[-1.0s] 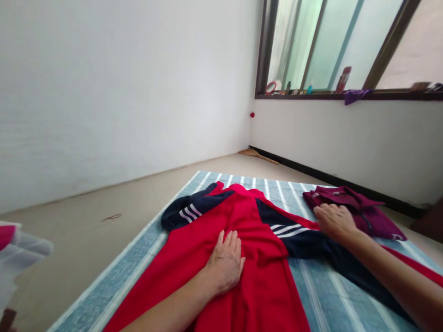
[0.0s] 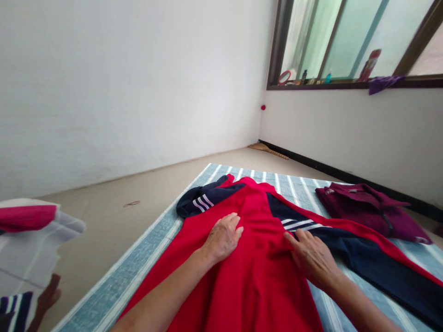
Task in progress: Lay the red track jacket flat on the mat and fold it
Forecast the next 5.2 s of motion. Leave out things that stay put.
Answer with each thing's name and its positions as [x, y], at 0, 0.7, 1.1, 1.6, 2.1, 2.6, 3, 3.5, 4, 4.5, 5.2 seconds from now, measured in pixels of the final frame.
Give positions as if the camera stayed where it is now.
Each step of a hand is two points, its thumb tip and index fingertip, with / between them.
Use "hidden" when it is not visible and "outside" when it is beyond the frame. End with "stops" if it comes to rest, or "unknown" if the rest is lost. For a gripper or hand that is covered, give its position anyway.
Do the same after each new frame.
red track jacket with navy striped sleeves: [244, 263] [247, 264] [244, 264] [245, 264] [246, 257] [244, 253] [249, 253] [245, 249] [243, 247] [247, 247] [247, 248]
left hand: [240, 227]/[241, 220] [239, 234]/[242, 225] [253, 250]/[250, 231] [257, 245]/[250, 226] [257, 246]/[249, 226] unknown
right hand: [296, 243]/[285, 238] [318, 242]/[308, 239] [317, 244]/[308, 242] [332, 255]/[333, 256] [310, 215]/[310, 218] [284, 199]/[288, 197] [280, 201]/[285, 202] [273, 195]/[279, 201] [273, 195]/[278, 202] [266, 188]/[275, 197] [266, 187]/[271, 188]

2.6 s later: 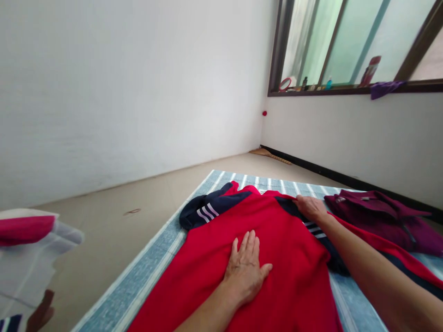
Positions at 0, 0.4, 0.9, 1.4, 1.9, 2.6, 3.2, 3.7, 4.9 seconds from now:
red track jacket with navy striped sleeves: [253, 267] [257, 267] [254, 264] [252, 261] [256, 261] [256, 262] [245, 269] [242, 280] outside
right hand: [294, 208]/[297, 205] [290, 210]/[295, 211] [281, 203]/[288, 210] [282, 204]/[287, 211] [274, 196]/[284, 205] [274, 195]/[279, 196] [239, 226]/[247, 211] [242, 225]/[251, 215] [227, 295]/[243, 270]

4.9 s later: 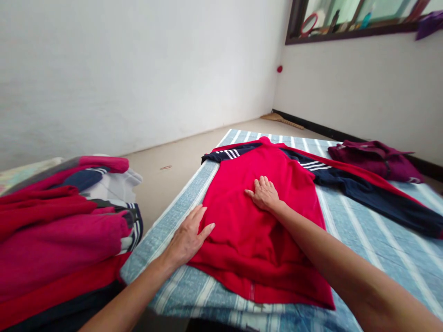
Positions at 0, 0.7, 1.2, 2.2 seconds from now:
red track jacket with navy striped sleeves: [260, 212] [264, 208] stops
left hand: [211, 224]/[208, 208] [221, 270]/[236, 258] [227, 232]/[235, 231] [223, 216]/[231, 210]
right hand: [246, 191]/[255, 184] [289, 284]/[268, 273] [307, 244]/[289, 233] [321, 239]/[303, 229]

